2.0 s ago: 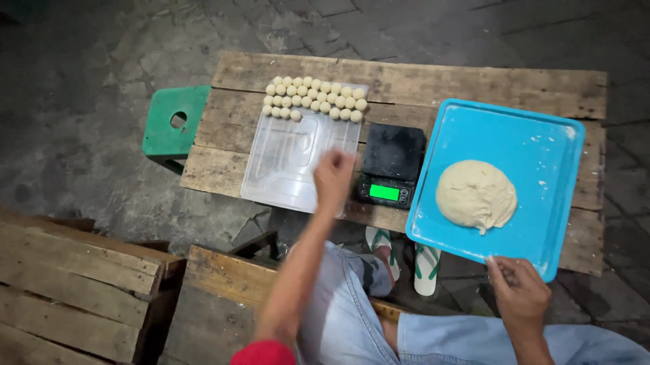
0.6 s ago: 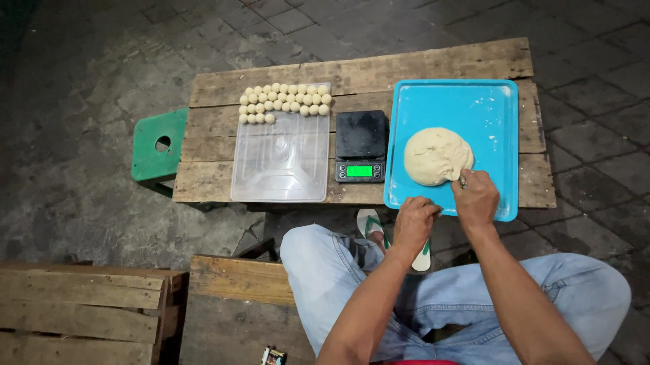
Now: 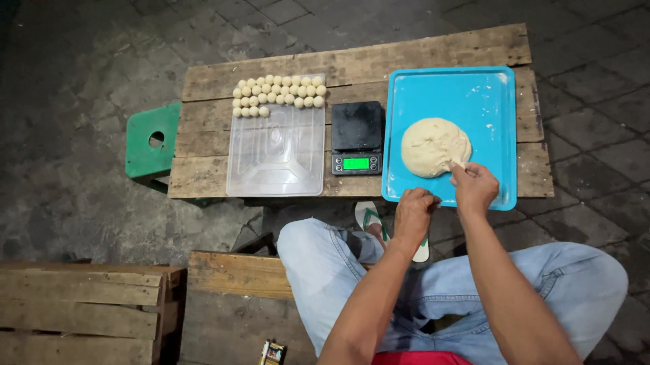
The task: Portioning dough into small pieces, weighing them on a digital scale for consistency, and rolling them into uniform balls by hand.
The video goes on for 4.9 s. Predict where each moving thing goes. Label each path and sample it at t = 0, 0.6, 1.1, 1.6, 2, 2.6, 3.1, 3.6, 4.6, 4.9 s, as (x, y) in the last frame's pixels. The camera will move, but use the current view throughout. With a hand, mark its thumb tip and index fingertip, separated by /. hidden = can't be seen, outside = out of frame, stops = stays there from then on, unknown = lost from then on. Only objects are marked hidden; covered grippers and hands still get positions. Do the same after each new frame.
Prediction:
small dough ball: (457, 165) (456, 181) (436, 225) (419, 242) (413, 223) (421, 239) (421, 239) (416, 238) (414, 233) (388, 191)
left hand: (435, 203)/(440, 202) (435, 202)/(439, 201) (422, 212)/(445, 207) (410, 229)/(423, 225) (413, 228)/(411, 209) (427, 251)/(432, 226) (426, 247)/(424, 236) (416, 243)/(415, 236) (419, 243)/(413, 226) (388, 186)/(384, 186)
right hand: (453, 164)/(467, 165) (455, 185)/(461, 180) (431, 229)/(442, 223) (417, 253)/(416, 242) (416, 239)/(414, 230) (426, 236)/(428, 233) (425, 236)/(432, 236) (427, 244)/(428, 240) (421, 249)/(422, 228) (480, 220)/(481, 199)

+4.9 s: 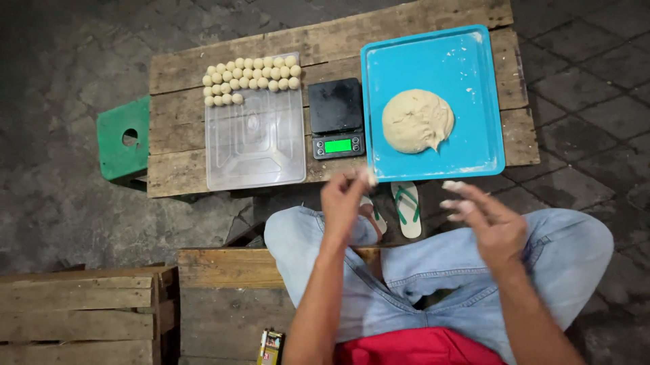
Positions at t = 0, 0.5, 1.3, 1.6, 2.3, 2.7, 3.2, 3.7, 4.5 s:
small dough ball: (369, 177) (343, 108) (349, 106) stops
tiny pinch of dough: hidden hidden hidden (447, 154) (429, 178) (401, 200) (370, 172) hidden hidden
left hand: (366, 175)/(363, 175) (343, 112)/(341, 104) (397, 217)/(399, 210) (394, 215)/(397, 209) (398, 215)/(396, 190) (402, 206)/(398, 198) (373, 176)/(367, 174) (347, 106)/(346, 101) (408, 222)/(411, 215)
right hand: (461, 203)/(460, 181) (472, 194)/(472, 187) (438, 157)/(448, 140) (442, 156)/(448, 150) (431, 183)/(434, 177) (417, 201)/(407, 202) (449, 191)/(439, 191) (464, 186)/(456, 187) (449, 185)/(446, 193)

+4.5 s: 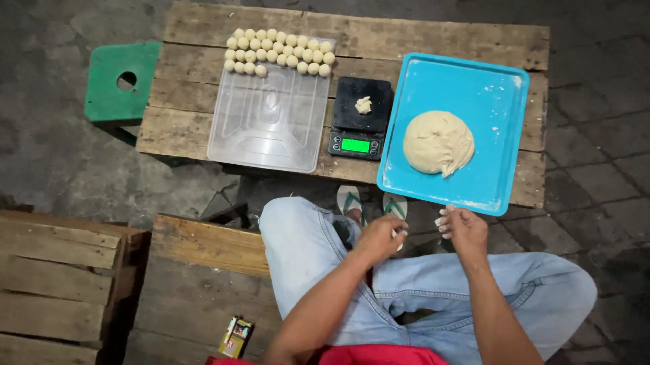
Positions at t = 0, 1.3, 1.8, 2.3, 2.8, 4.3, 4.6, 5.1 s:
small dough ball: (364, 104) (373, 107) (388, 117) (397, 200) (394, 198) (366, 103) (358, 107) (358, 107)
left hand: (403, 236)/(405, 228) (404, 229)/(408, 226) (390, 202)/(394, 201) (389, 197)/(388, 193) (390, 202)/(387, 196) (375, 122)/(364, 107) (377, 166)/(368, 151) (446, 217)/(443, 208)
right hand: (450, 208)/(443, 215) (371, 124)/(368, 104) (390, 113)/(389, 115) (401, 207)/(400, 201) (394, 207)/(400, 197) (436, 231)/(439, 223) (443, 218)/(442, 209) (468, 217)/(445, 213)

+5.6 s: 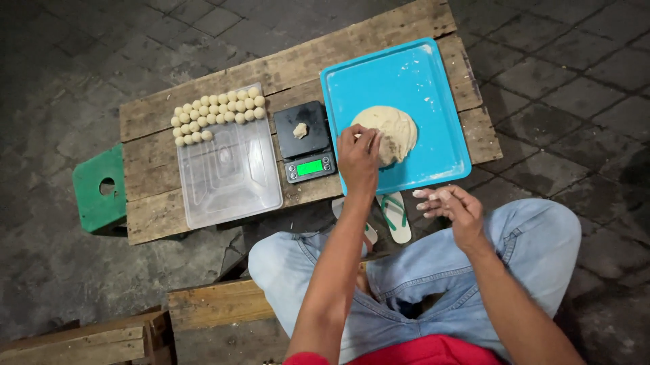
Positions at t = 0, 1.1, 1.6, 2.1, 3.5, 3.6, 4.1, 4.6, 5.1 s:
small dough ball: (301, 131) (301, 131) (291, 126) (295, 126) (380, 259) (378, 261) (363, 261) (385, 257) hidden
left hand: (380, 130)/(374, 130) (378, 227)/(374, 221) (291, 135)/(275, 128) (295, 135)/(288, 132) (366, 271)/(378, 269) (366, 272)/(378, 270) (359, 268)/(365, 261) (366, 272)/(372, 257) (370, 251)/(394, 254)
right hand: (443, 192)/(433, 199) (408, 197)/(407, 202) (404, 197)/(402, 203) (399, 201)/(399, 205) (384, 269)/(381, 258) (385, 270)/(382, 259) (372, 277)/(365, 263) (397, 260)/(391, 253) (357, 286)/(349, 253)

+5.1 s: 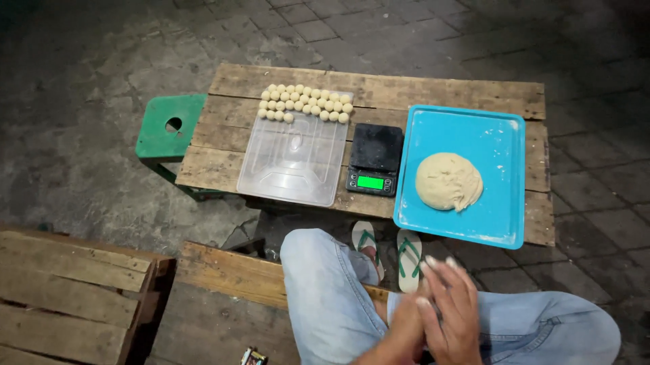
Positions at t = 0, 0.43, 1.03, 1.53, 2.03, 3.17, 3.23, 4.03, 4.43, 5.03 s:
small dough ball: hidden hidden hidden hidden hidden hidden (399, 261) (304, 117) stops
left hand: (427, 280)/(444, 293) (411, 300)/(440, 288) (389, 289)/(410, 275) (371, 256)/(406, 235) (374, 246)/(402, 227) (385, 237)/(400, 239) (388, 240)/(400, 246) (307, 127)/(303, 113) (305, 130)/(300, 114) (305, 132)/(300, 116)
right hand: (420, 304)/(422, 270) (420, 309)/(419, 262) (390, 318)/(387, 267) (387, 304)/(383, 255) (386, 277)/(383, 235) (394, 258)/(391, 220) (407, 254)/(406, 216) (429, 268)/(430, 258) stops

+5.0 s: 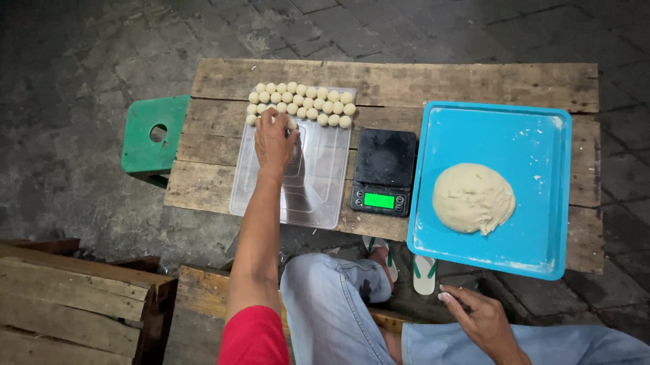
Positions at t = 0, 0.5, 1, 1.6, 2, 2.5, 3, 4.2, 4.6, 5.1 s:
ragged dough piece: hidden hidden hidden (472, 236) (469, 259) (460, 280) (402, 216) (385, 155) stops
left hand: (295, 133)/(286, 115) (445, 262)/(447, 246) (458, 261)/(459, 255) (453, 256)/(455, 252) (449, 258)/(455, 251) (462, 285)/(456, 275) (405, 216)/(396, 211) (422, 285)/(421, 278) (425, 287)/(423, 280) (427, 285)/(426, 273)
right hand: (446, 303)/(446, 290) (476, 273)/(482, 272) (455, 233)/(484, 211) (464, 236)/(470, 230) (477, 263)/(477, 249) (492, 279)/(467, 284) (498, 276)/(490, 271) (462, 241)/(482, 234) (465, 229)/(477, 224) (472, 238)/(474, 222)

